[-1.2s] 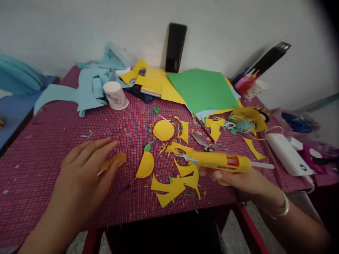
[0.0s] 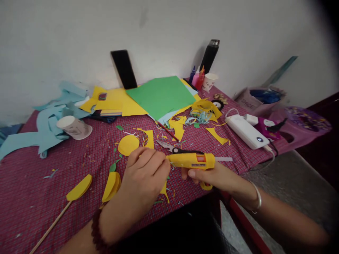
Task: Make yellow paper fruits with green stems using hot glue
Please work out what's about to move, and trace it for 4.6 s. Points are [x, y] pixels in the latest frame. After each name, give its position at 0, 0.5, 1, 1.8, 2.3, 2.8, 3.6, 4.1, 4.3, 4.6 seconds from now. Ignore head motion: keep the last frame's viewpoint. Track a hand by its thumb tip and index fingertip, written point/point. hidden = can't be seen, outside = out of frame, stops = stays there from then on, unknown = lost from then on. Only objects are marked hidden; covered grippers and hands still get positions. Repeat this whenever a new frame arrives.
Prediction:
yellow hot glue gun: [194, 162] [194, 149] [198, 157] [203, 168] [201, 175] [181, 177] [158, 183] [168, 173] [169, 166] [166, 170]
small light blue paper scrap: [169, 170] [174, 187] [174, 202] [130, 223] [108, 206] [100, 205] [141, 210] [148, 190] [140, 188] hidden
left hand: [165, 165]/[169, 165] [173, 196]/[178, 190] [167, 223]/[172, 204] [125, 227]/[129, 228] [98, 193]/[108, 214] [105, 209]/[97, 220] [139, 213]/[145, 207] [131, 210]/[141, 192] [131, 203]/[130, 193] [142, 192]/[151, 185]
right hand: [185, 174]/[181, 175] [191, 152]/[186, 163] [192, 165]/[188, 173] [196, 177]/[192, 180] [190, 185]/[185, 183] [172, 191]/[169, 187] [143, 195]/[142, 191] [151, 186]/[152, 181] [153, 179]/[156, 177] [151, 186]/[149, 179]

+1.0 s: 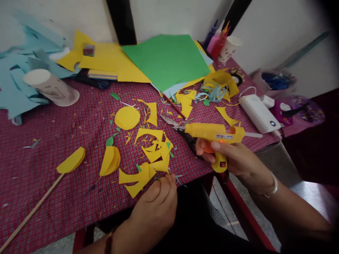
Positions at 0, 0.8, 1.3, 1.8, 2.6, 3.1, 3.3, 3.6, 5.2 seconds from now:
yellow hot glue gun: [216, 135] [219, 148] [216, 154] [192, 156] [168, 161] [181, 151] [182, 143] [178, 147] [208, 129]
small light blue paper scrap: [177, 179] [133, 197] [108, 183] [97, 182] [148, 188] [156, 168] [146, 165] hidden hidden
left hand: [170, 197]/[175, 180] [128, 201]/[132, 202] [94, 170]/[109, 191] [104, 186]/[95, 197] [145, 191]/[153, 185] [138, 189]/[148, 170] [136, 182]/[135, 171] [149, 170]/[160, 163] [166, 180]/[165, 180]
right hand: [208, 144]/[200, 152] [210, 157]/[201, 159] [202, 165]/[194, 162] [181, 169]/[175, 165] [149, 173]/[149, 168] [158, 164]/[160, 159] [161, 157]/[164, 155] [159, 164]/[157, 156] [192, 137]/[190, 134]

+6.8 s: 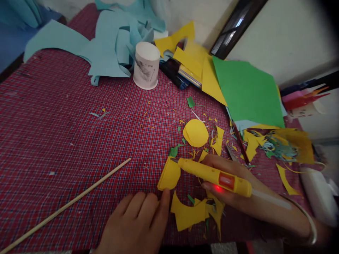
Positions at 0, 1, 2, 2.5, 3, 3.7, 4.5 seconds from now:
yellow hot glue gun: [216, 179] [213, 205] [225, 190] [220, 204] [216, 205] [212, 180] [219, 188]
right hand: [201, 186]/[205, 182] [200, 210]/[207, 207] [211, 192]/[218, 193] [211, 207]/[221, 208] [207, 207]/[217, 208] [202, 186]/[210, 187] [207, 193]/[217, 195]

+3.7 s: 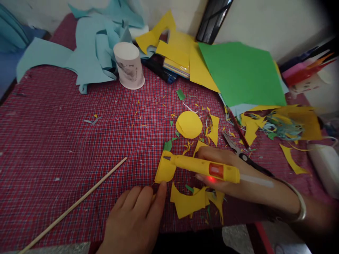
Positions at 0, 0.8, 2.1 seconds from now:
yellow hot glue gun: [207, 169] [214, 176] [219, 182]
right hand: [198, 175]/[206, 175] [203, 181]/[213, 182] [208, 185]/[217, 187]

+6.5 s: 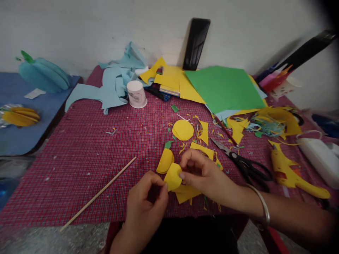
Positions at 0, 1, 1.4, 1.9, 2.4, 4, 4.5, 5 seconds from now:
folded yellow paper circle: [173, 177] [164, 160] stops
yellow paper circle: [183, 130] [183, 130] [183, 130] [183, 130] [183, 130] [182, 130] [180, 129] [196, 138]
left hand: [163, 183]/[165, 190] [160, 192]/[162, 179] [163, 189]/[163, 174] stops
right hand: [178, 176]/[184, 170] [172, 154]/[170, 158] [172, 155]/[170, 158] [171, 154]/[169, 158] [172, 154]/[168, 157] [185, 136]/[182, 128] [182, 136]/[180, 126] [196, 137]/[192, 137]

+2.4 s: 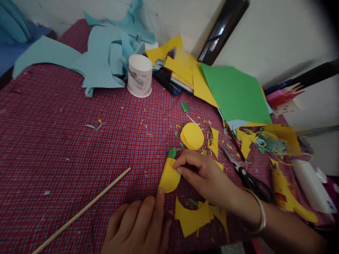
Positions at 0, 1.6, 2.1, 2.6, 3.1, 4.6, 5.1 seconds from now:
yellow paper circle: [192, 136] [191, 135] [188, 133] [222, 157] [265, 245] outside [179, 250]
right hand: [179, 167]/[175, 172] [197, 144]/[194, 134] [191, 143]/[190, 130] [232, 159]/[220, 156] outside unknown

